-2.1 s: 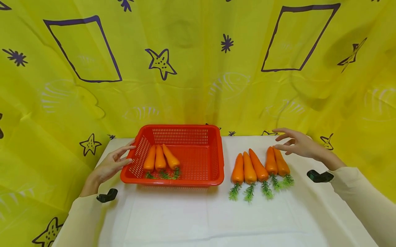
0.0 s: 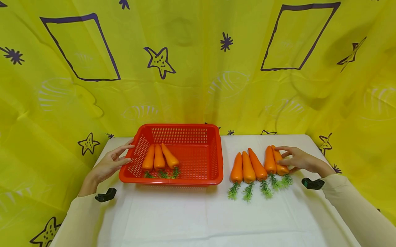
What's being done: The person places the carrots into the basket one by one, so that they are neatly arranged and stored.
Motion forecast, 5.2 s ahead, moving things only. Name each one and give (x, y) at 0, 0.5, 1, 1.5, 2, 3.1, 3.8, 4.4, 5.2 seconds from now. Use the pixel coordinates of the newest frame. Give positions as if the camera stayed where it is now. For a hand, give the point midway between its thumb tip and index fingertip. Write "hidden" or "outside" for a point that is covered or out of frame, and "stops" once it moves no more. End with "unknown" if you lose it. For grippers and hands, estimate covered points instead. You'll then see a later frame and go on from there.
orange toy carrot: (280, 163) (280, 163) (282, 162) (285, 145) (284, 136) (246, 130) (213, 130) (190, 140) (180, 149)
right hand: (280, 156) (279, 157) (279, 156) (284, 142) (285, 132) (244, 126) (211, 126) (187, 137) (178, 146)

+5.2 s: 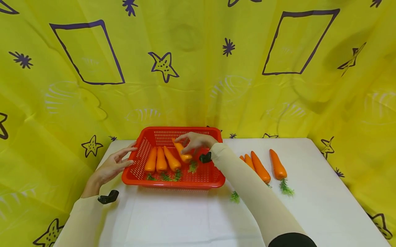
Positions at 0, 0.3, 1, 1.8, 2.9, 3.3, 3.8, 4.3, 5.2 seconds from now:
right hand: (180, 148) (178, 152) (176, 157) (177, 155) (212, 134) (242, 132) (265, 137) (275, 149) (276, 160)

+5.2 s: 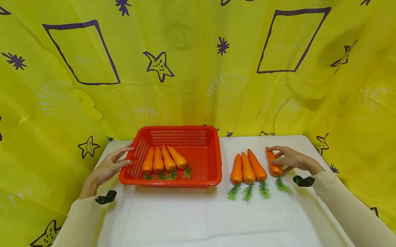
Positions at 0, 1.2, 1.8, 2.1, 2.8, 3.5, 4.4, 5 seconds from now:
orange toy carrot: (273, 163) (273, 152) (268, 143) (259, 138) (214, 133) (188, 145) (186, 155) (187, 155)
right hand: (272, 157) (272, 147) (269, 138) (258, 133) (211, 129) (184, 141) (182, 152) (182, 152)

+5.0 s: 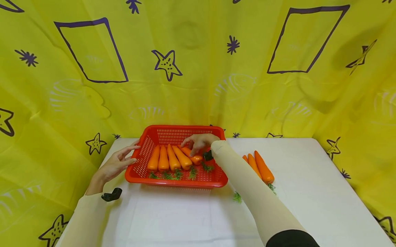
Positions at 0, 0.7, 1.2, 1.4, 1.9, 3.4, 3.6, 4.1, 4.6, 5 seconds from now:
orange toy carrot: (264, 169) (264, 169) (264, 169) (264, 169) (264, 169) (264, 168) (264, 168) (264, 168) (266, 167) (269, 159)
right hand: (188, 152) (193, 147) (215, 140) (228, 139) (261, 148) (262, 164) (262, 165) (262, 165) (263, 164) (266, 157)

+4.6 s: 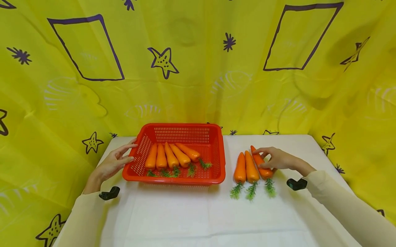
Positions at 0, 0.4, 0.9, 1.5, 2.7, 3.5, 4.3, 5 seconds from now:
orange toy carrot: (262, 164) (265, 156) (266, 145) (236, 137) (162, 148) (155, 152) stops
right hand: (259, 161) (262, 154) (264, 142) (234, 135) (159, 145) (152, 148) (154, 149) (176, 145)

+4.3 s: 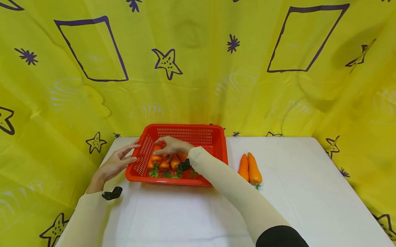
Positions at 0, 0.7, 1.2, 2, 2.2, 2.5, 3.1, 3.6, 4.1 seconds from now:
right hand: (156, 149) (179, 146) (219, 142) (260, 148) (259, 151) (256, 158) (253, 165) stops

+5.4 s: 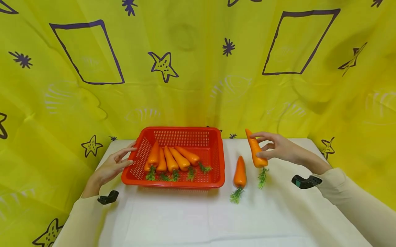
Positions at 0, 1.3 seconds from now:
orange toy carrot: (257, 150) (215, 141)
right hand: (257, 147) (214, 137)

